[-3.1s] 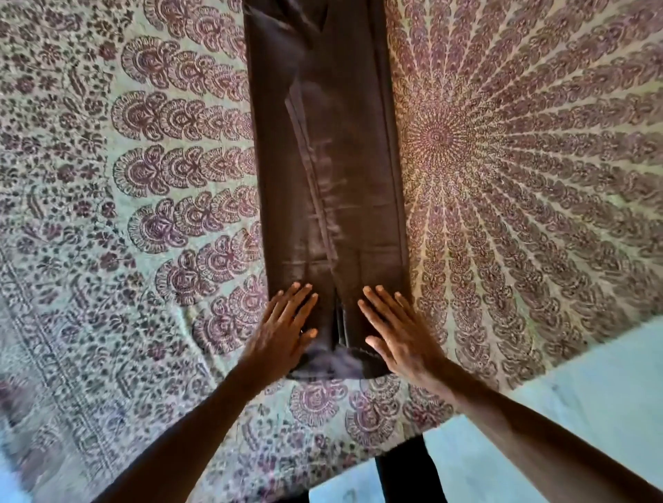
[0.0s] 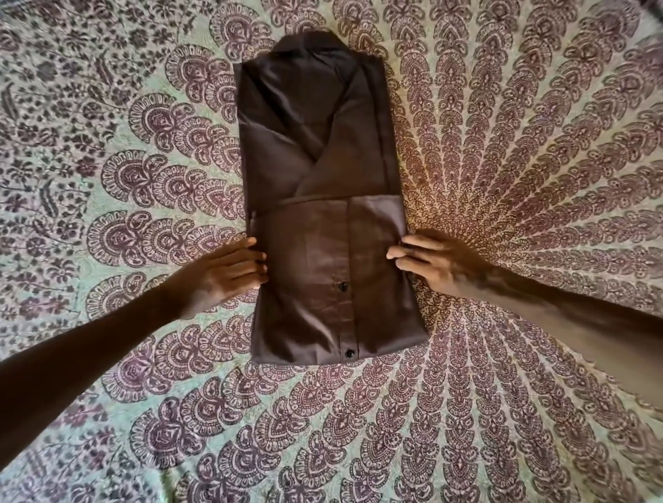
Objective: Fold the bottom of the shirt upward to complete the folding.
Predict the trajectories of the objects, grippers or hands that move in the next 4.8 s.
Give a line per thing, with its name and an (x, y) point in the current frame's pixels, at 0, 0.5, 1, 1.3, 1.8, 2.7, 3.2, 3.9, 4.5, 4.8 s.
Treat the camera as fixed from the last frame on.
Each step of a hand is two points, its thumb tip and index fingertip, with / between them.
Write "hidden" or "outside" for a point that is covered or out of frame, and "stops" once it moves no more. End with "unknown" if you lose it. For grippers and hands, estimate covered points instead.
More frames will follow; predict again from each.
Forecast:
brown button-up shirt: (327, 207) (314, 111) (318, 118) (315, 116) (317, 116) (348, 415) (257, 495) (251, 478) (236, 462) (234, 450)
left hand: (254, 281)/(262, 267) (236, 130)/(238, 152) (239, 131)/(237, 147) (243, 131)/(233, 147) (267, 123)/(239, 142) (281, 438)/(280, 433) outside (176, 469)/(168, 458) (155, 402)/(152, 399) (135, 391)/(136, 387)

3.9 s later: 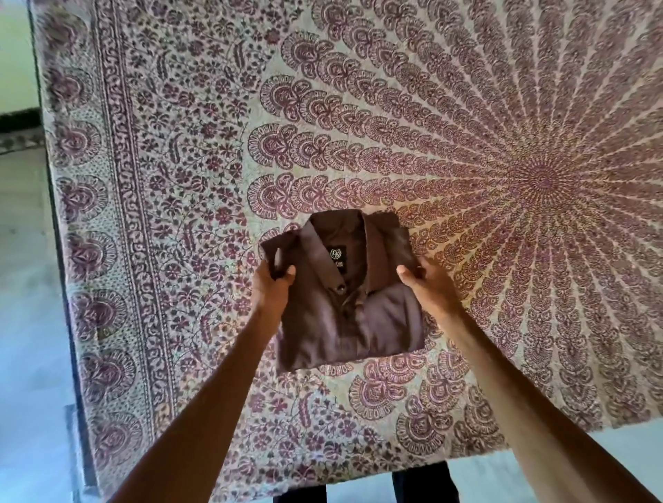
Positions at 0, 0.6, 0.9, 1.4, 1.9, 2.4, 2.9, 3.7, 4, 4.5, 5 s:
brown button-up shirt: (346, 292) (338, 277) (340, 267) (340, 262) (338, 262) (338, 262) (338, 262) (339, 266) (324, 304) (215, 444) (175, 446)
left hand: (292, 270)/(284, 264) (292, 215)/(288, 214) (282, 200)/(282, 199) (280, 205)/(268, 191) (318, 268)/(299, 236) (322, 288)/(303, 254) (303, 249)/(281, 219) (288, 235)/(280, 236) (261, 273)/(258, 268) (134, 436)/(140, 427) (98, 439)/(105, 430)
right hand: (396, 267)/(404, 269) (401, 233)/(405, 242) (410, 217)/(411, 223) (416, 219)/(421, 211) (373, 253)/(393, 227) (365, 290)/(393, 261) (374, 252)/(397, 225) (389, 245)/(394, 261) (376, 281)/(383, 290) (257, 413)/(275, 399) (215, 413)/(239, 403)

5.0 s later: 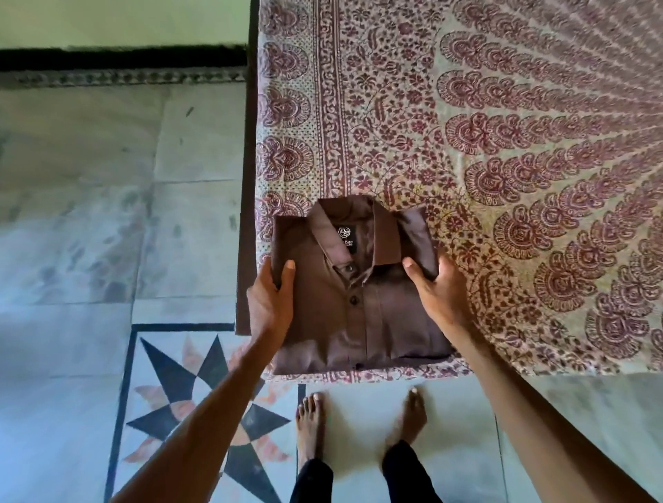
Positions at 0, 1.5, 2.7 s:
left hand: (288, 259)/(283, 263) (325, 296)/(335, 270) (332, 286)/(321, 264)
right hand: (407, 260)/(423, 263) (370, 293)/(368, 267) (386, 265)/(403, 236)

